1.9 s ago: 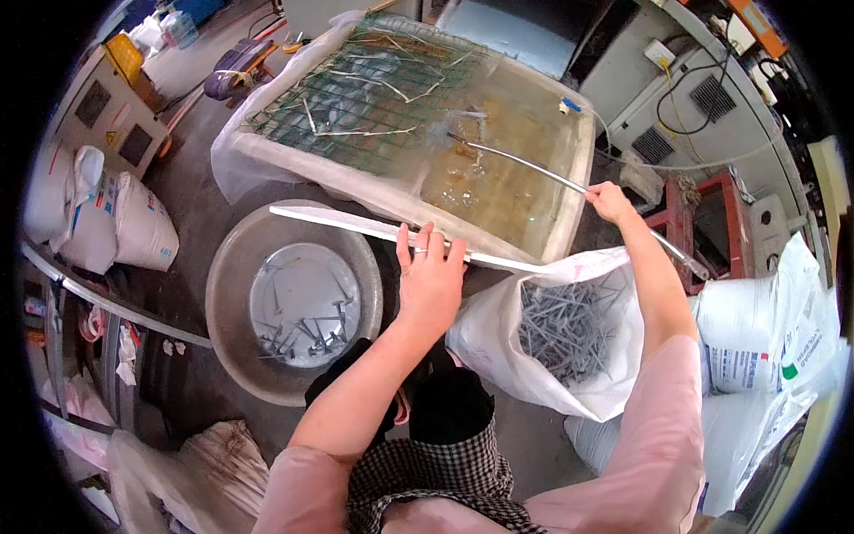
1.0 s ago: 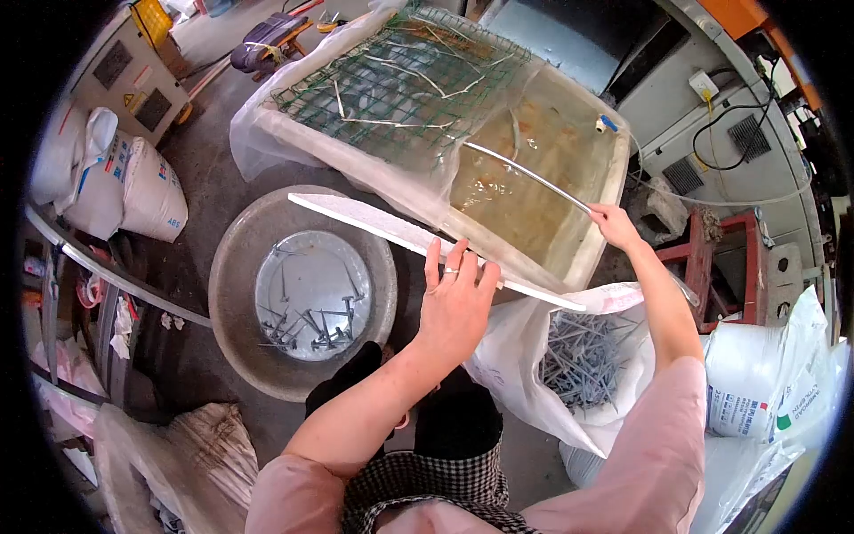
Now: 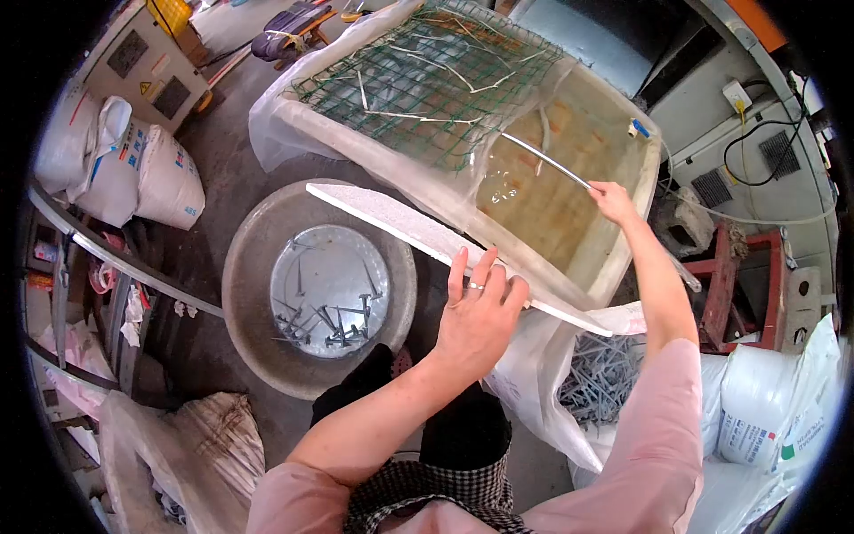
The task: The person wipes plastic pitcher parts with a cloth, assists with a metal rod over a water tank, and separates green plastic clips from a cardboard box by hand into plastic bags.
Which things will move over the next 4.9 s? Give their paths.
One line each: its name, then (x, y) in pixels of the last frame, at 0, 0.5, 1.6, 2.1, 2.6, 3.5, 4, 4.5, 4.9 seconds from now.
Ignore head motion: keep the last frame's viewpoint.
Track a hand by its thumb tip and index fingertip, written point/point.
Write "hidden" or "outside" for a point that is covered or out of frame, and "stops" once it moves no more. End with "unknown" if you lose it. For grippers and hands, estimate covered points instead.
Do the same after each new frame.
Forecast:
long metal rod: (566, 172) (549, 178) (698, 255) (585, 199) (538, 171) (536, 147) (516, 149) (639, 184) (675, 210)
white flat board: (451, 248) (453, 250) (463, 243) (464, 240) (461, 243) (459, 235) (457, 236) (464, 233) (467, 234)
left hand: (512, 302)/(512, 288) (522, 297)/(518, 289) (528, 303)/(534, 257) (524, 294)/(529, 256) (527, 292)/(527, 263) (520, 286)/(522, 262) (520, 285)/(519, 265) (525, 278)/(527, 253) (527, 274)/(532, 232)
right hand: (589, 191)/(588, 185) (571, 202)/(569, 196) (729, 288)/(730, 279) (607, 222)/(607, 213) (563, 193)/(563, 186) (554, 178)/(550, 167) (525, 168)/(523, 159) (658, 201)/(660, 195) (719, 255)/(720, 251)

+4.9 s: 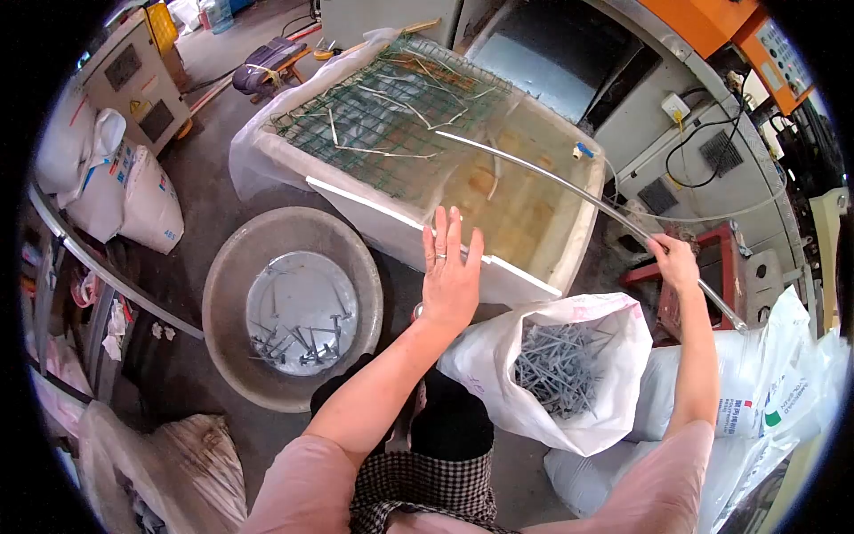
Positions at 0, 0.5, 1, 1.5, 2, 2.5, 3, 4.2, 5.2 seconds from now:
long metal rod: (603, 208) (531, 191) (439, 177) (427, 168) (438, 182) hidden hidden hidden hidden
white flat board: (424, 244) (420, 212) (394, 249) (435, 232) (418, 236) (418, 236) (418, 236) hidden hidden
left hand: (474, 269)/(475, 232) (487, 241)/(494, 199) (345, 276)/(335, 251) outside/(242, 511) (244, 532)/(212, 502) outside unknown
right hand: (649, 240)/(651, 238) (547, 260)/(546, 247) (471, 272)/(473, 223) (507, 219)/(486, 212) (512, 244)/(513, 196) (527, 235)/(542, 185) (264, 503)/(273, 493) unknown

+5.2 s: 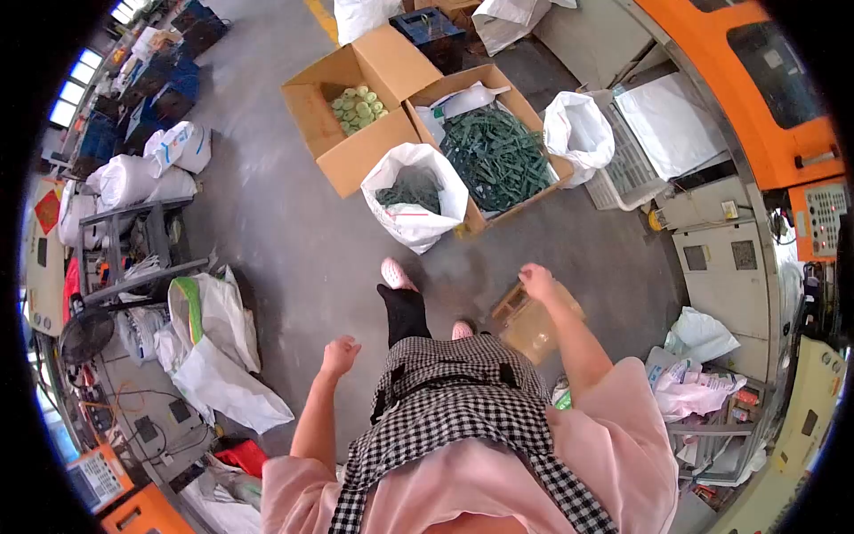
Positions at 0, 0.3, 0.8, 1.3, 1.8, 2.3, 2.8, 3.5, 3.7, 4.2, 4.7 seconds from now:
white sack with red stripe holding green scraps: (415, 195) (415, 195) (412, 203) (402, 192) (415, 192) (415, 172) (416, 187) (414, 204) (416, 190) stops
left hand: (361, 348)/(352, 340) (369, 233)/(368, 224) (379, 179)/(379, 173) (368, 176)/(371, 176) (373, 169)/(383, 156) (392, 164)/(398, 156) (412, 176)/(410, 171) (398, 232)/(396, 232) (404, 201)/(403, 199) (374, 166)/(381, 157) (463, 61)/(471, 70)
right hand: (522, 277)/(523, 274) (466, 208)/(473, 200) (432, 159)/(433, 156) (427, 149)/(428, 149) (451, 224)/(456, 208) (435, 194)/(439, 182) (421, 225)/(423, 216) (450, 214)/(451, 198) (449, 198)/(453, 189) (446, 227)/(448, 214) (464, 224)/(466, 226)

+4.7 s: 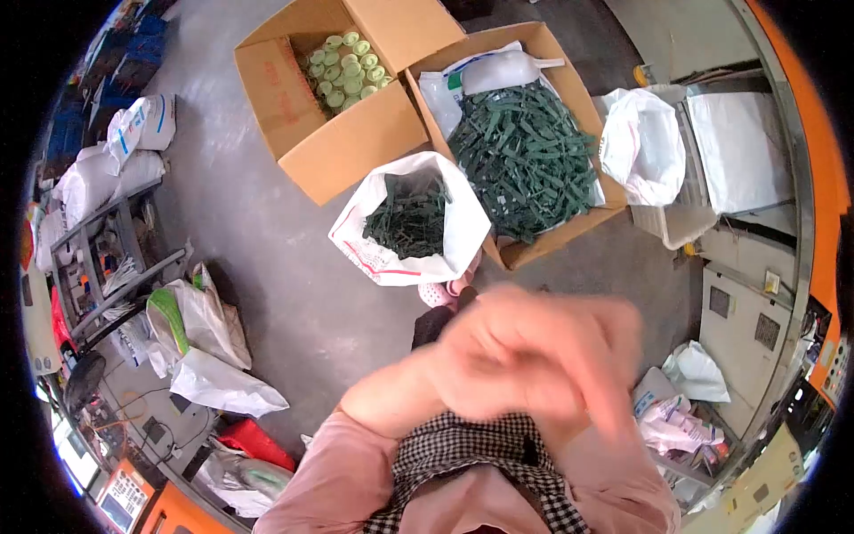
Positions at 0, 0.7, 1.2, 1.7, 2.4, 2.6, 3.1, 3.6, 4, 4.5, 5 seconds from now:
bunch of green plastic scraps: hidden hidden hidden hidden hidden hidden (566, 204) (524, 195) (560, 188) (564, 183) (550, 196)
left hand: (580, 388)/(588, 407) (767, 372)/(783, 392) (740, 137)/(756, 142) (684, 139)/(691, 137) (563, 178)/(546, 176) (561, 174)/(542, 169) (554, 185)/(565, 190) (526, 189)/(525, 180) (560, 187)/(557, 174) (562, 169)/(568, 182) (550, 186)/(547, 192)
right hand: (477, 298)/(479, 296) (518, 272)/(514, 267) (583, 162)/(582, 152) (577, 152)/(573, 150) (584, 193)/(583, 186) (583, 195)/(582, 188) (563, 227)/(552, 184) (551, 196)/(556, 178) (566, 184)/(563, 180) (575, 210)/(567, 155) (558, 210)/(550, 188)

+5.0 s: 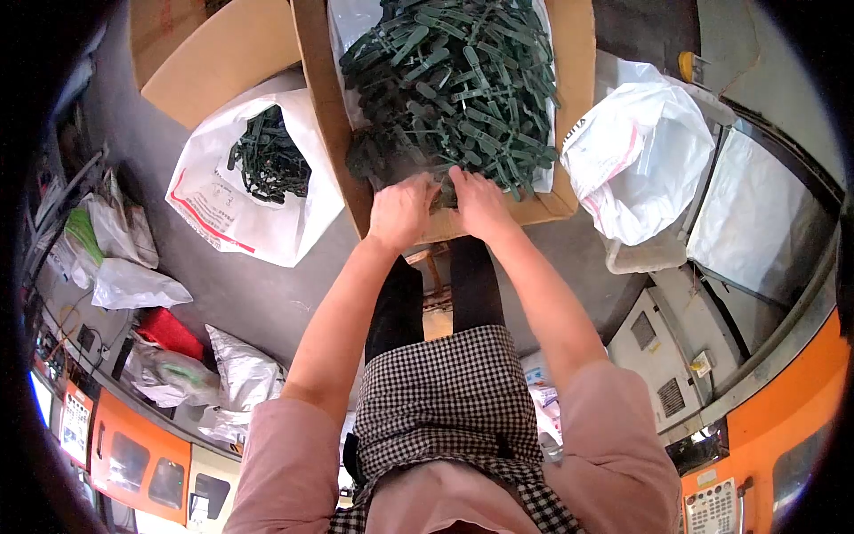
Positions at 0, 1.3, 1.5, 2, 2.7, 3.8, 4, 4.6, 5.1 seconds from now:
bunch of green plastic scraps: (442, 191) (453, 190) (455, 188) (444, 184) (405, 173) (450, 183) (399, 168) (476, 179) (482, 189)
left hand: (436, 185)/(431, 191) (447, 176)/(440, 175) (439, 168)/(441, 187) (432, 179)/(437, 174) (410, 159)/(410, 162) (441, 166)/(436, 170) (412, 155)/(403, 174) (485, 168)/(455, 166) (478, 166)/(484, 171)
right hand: (454, 207)/(456, 171) (444, 210)/(456, 154) (446, 209)/(452, 150) (448, 187)/(462, 164) (519, 157)/(531, 133) (451, 199)/(469, 156) (494, 173)/(519, 161) (499, 194)/(497, 170) (475, 206)/(494, 162)

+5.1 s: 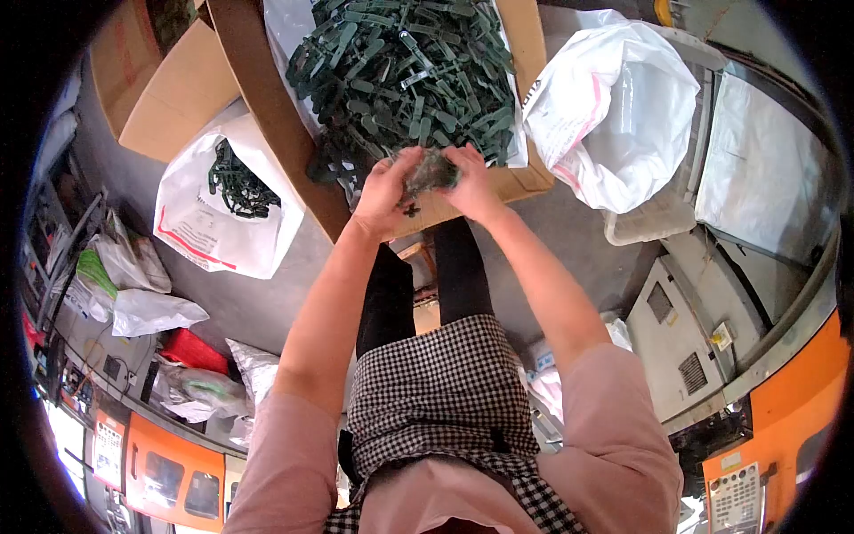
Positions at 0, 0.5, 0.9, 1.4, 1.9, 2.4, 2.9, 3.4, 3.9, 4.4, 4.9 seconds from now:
bunch of green plastic scraps: (427, 175) (228, 192) hidden hidden hidden hidden hidden hidden hidden hidden hidden
cluster of green plastic clips: hidden hidden (472, 154) (473, 160) (469, 168) (467, 160) (429, 164) (405, 156) (453, 158) (453, 162) (400, 165)
left hand: (413, 153)/(424, 156) (238, 180)/(229, 181) (355, 172)/(337, 149) (447, 140)/(449, 145) (443, 161)/(446, 179) (431, 170)/(423, 181) (380, 155)/(400, 168) (371, 148)/(375, 131) (426, 153)/(430, 155) (427, 157)/(428, 153) (377, 175)/(373, 163)
right hand: (426, 194)/(438, 144) (495, 121)/(496, 104) (499, 158)/(509, 140) (465, 193)/(479, 140) (475, 172)/(441, 131) (476, 173)/(478, 97) (432, 174)/(441, 131) (402, 148)/(399, 143) (430, 186)/(440, 111) (446, 178)/(454, 152) (400, 154)/(403, 148)

